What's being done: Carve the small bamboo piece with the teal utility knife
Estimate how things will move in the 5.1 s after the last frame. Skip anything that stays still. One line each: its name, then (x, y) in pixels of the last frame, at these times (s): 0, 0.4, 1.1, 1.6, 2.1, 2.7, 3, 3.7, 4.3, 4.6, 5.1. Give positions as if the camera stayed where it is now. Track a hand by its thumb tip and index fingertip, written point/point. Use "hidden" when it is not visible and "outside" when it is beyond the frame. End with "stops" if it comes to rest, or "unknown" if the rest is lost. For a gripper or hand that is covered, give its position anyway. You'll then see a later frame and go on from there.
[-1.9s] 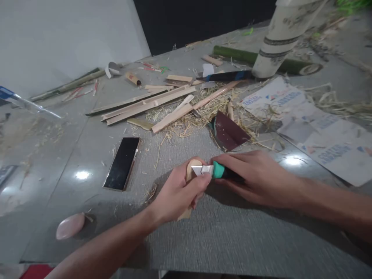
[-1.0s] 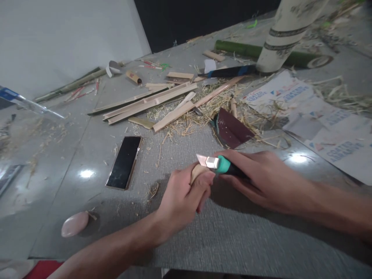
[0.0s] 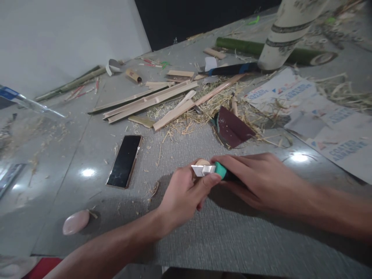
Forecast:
teal and black utility knife: (221, 170) (220, 170) (224, 161) (224, 165) (222, 168) stops
small flat bamboo piece: (200, 167) (198, 168) (193, 168) (194, 171) (194, 170) (196, 169) (198, 167) (201, 166) (203, 166) (204, 166) (200, 166)
left hand: (223, 173)/(208, 186) (220, 171)/(206, 190) (211, 163)/(200, 187) (216, 170)/(207, 185) (215, 169)/(208, 182) (216, 169)/(208, 180) (221, 177)/(208, 182) (221, 180)/(208, 186) (222, 178)/(206, 188) (224, 174)/(208, 188) (222, 174)/(207, 187)
right hand: (220, 176)/(213, 167) (220, 178)/(215, 167) (222, 167)/(222, 162) (221, 173)/(215, 162) (220, 175)/(214, 165) (219, 179)/(217, 173) (220, 179)/(216, 172) (220, 179)/(219, 175) (220, 181)/(213, 173) (221, 179)/(214, 173) (220, 179)/(218, 174)

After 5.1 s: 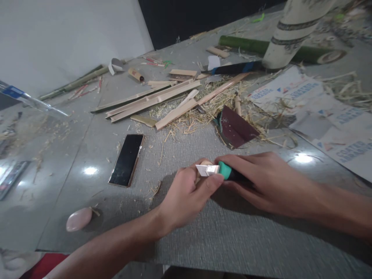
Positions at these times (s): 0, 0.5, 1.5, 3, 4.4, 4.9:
teal and black utility knife: (225, 170) (225, 171) (226, 173) (227, 179) stops
left hand: (225, 174)/(209, 187) (225, 177)/(207, 182) (224, 181)/(200, 183) (228, 180)/(213, 188) (229, 183)/(208, 188) (231, 182)/(208, 189)

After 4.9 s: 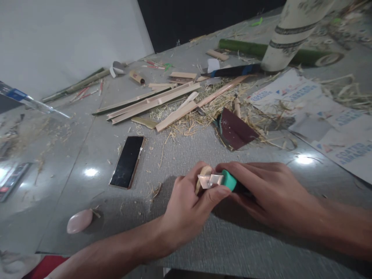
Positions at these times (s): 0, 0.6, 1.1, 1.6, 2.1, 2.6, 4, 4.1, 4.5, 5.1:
teal and black utility knife: (229, 181) (228, 180) (229, 180) (229, 180) (231, 173) (230, 187) (229, 182) stops
small flat bamboo piece: (203, 175) (202, 174) (201, 175) (201, 175) (195, 178) (201, 180) (202, 176) stops
left hand: (231, 184)/(208, 191) (228, 185)/(206, 190) (230, 184)/(204, 190) (230, 184)/(204, 189) (221, 180)/(198, 189) (236, 197)/(199, 192) (234, 186)/(203, 191) (234, 186)/(201, 191) (234, 186)/(200, 190) (230, 187)/(200, 190)
right hand: (224, 188)/(221, 179) (223, 187)/(219, 176) (224, 188)/(220, 178) (223, 187)/(220, 177) (224, 180)/(221, 172) (226, 198)/(215, 184) (224, 190)/(219, 178) stops

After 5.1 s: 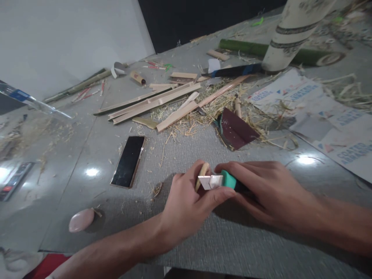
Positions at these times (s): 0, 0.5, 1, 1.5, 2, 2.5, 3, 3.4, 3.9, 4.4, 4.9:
left hand: (230, 187)/(200, 190) (234, 187)/(201, 189) (235, 186)/(199, 189) (234, 189)/(201, 188) (234, 189)/(203, 188) (234, 189)/(205, 190) (233, 186)/(208, 190) (229, 180)/(206, 190) (225, 180)/(201, 190) (228, 183)/(201, 191) (230, 185)/(202, 190)

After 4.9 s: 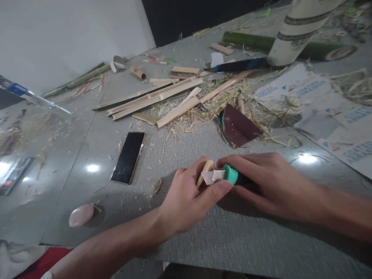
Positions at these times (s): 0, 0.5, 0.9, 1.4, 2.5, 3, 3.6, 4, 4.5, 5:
teal and black utility knife: (231, 175) (232, 176) (231, 176) (229, 172) (228, 169) (229, 168) (229, 168) (228, 168) (230, 170) (233, 170)
left hand: (232, 182)/(203, 188) (232, 185)/(204, 189) (231, 184)/(202, 187) (229, 179)/(204, 184) (227, 177)/(205, 182) (226, 177)/(208, 182) (226, 177)/(207, 182) (228, 179)/(205, 181) (232, 177)/(204, 183) (220, 175)/(204, 185)
right hand: (226, 180)/(218, 172) (228, 182)/(219, 174) (228, 182)/(218, 174) (225, 178)/(223, 176) (225, 177)/(220, 168) (226, 177)/(220, 168) (226, 176)/(220, 167) (227, 174)/(219, 165) (228, 175)/(222, 168) (229, 177)/(230, 175)

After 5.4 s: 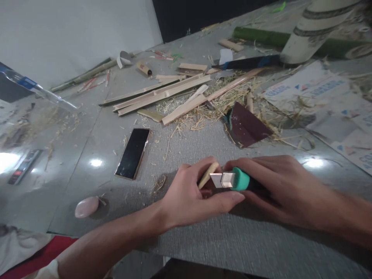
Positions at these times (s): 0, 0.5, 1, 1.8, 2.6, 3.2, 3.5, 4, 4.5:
teal and black utility knife: (241, 180) (242, 182) (244, 166) (241, 183) (246, 177) (241, 183) stops
left hand: (243, 203)/(212, 189) (250, 195)/(210, 189) (238, 184)/(210, 189) (254, 194)/(213, 193) (235, 183)/(214, 192) (244, 208)/(214, 192) (248, 207)/(215, 191) (246, 206)/(215, 192) (248, 208)/(214, 190)
right hand: (236, 184)/(228, 175) (235, 186)/(230, 180) (236, 176)/(234, 170) (238, 190)/(229, 179) (234, 185)/(231, 173) (232, 191)/(229, 181) stops

